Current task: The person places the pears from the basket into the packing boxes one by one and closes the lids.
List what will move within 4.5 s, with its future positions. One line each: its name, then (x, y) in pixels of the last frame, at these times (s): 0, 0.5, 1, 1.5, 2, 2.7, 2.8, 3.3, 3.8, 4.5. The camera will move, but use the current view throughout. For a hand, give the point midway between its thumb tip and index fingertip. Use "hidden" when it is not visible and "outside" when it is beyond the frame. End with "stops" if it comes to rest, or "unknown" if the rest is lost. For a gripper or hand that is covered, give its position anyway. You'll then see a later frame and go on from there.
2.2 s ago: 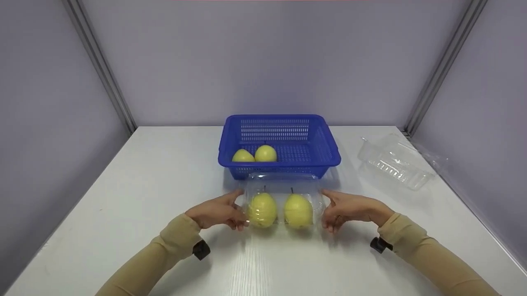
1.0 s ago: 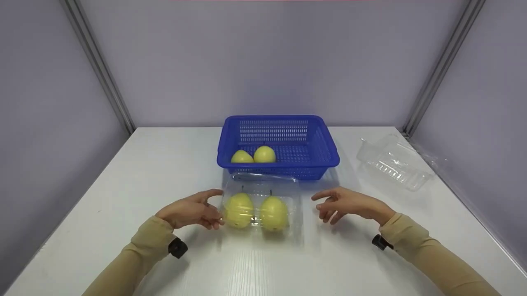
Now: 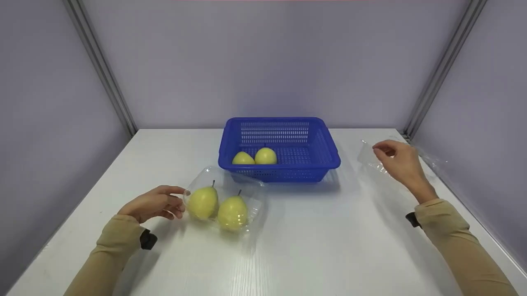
clear plastic box packed with two pears: (223, 202) (210, 196) (198, 191) (182, 184) (179, 173) stops
clear plastic clamshell box: (399, 164) (399, 164) (395, 169) (390, 173) (389, 178) (386, 186) (385, 188) (378, 195) (368, 203) (349, 211)
left hand: (182, 198) (170, 193) (157, 187) (140, 185) (140, 182) (144, 180) (144, 180) (144, 180) (135, 172) (150, 158)
right hand: (373, 149) (415, 146) (412, 161) (403, 172) (402, 171) (389, 191) (389, 191) (390, 195) (371, 192) (351, 209)

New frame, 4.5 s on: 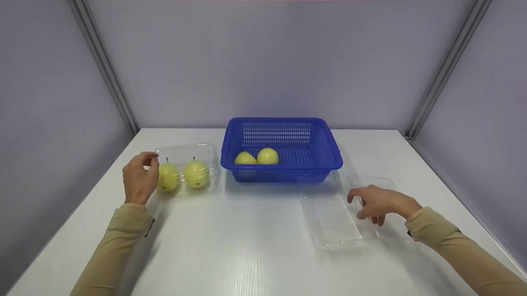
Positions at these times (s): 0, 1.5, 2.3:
clear plastic clamshell box: (351, 212) (323, 216) (319, 215)
left hand: (153, 157) (240, 150) (251, 153)
right hand: (353, 210) (319, 211) (314, 212)

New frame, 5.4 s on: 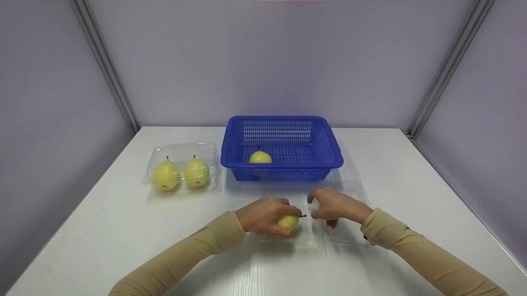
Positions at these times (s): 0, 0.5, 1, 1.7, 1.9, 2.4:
left hand: (296, 226) (300, 227) (300, 226) (288, 184) (277, 167) (269, 155)

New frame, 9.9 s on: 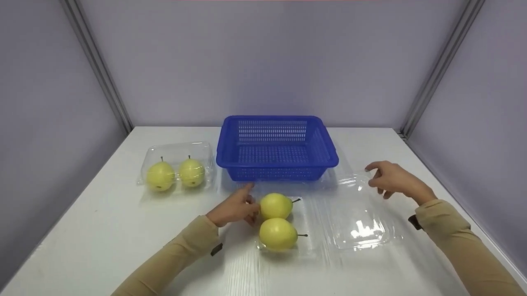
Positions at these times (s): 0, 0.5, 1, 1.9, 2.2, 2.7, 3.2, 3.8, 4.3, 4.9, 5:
clear plastic clamshell box: (321, 217) (323, 215) (313, 212) (300, 214) (298, 214) (295, 216) (295, 216) (291, 216) (291, 214) (289, 209) (289, 208)
yellow pear: (278, 234) (278, 234) (278, 234) (278, 234) (278, 234) (278, 234) (278, 234) (293, 236) (304, 232) (305, 221) (306, 219)
left hand: (255, 195) (259, 197) (260, 197) (262, 199) (261, 197) (257, 182) (264, 180) (255, 189) (251, 199) (245, 206) (245, 207)
right hand: (367, 177) (356, 157) (326, 160) (281, 196) (273, 208) (274, 232) (276, 239) (286, 238) (306, 229) (314, 209) (315, 204)

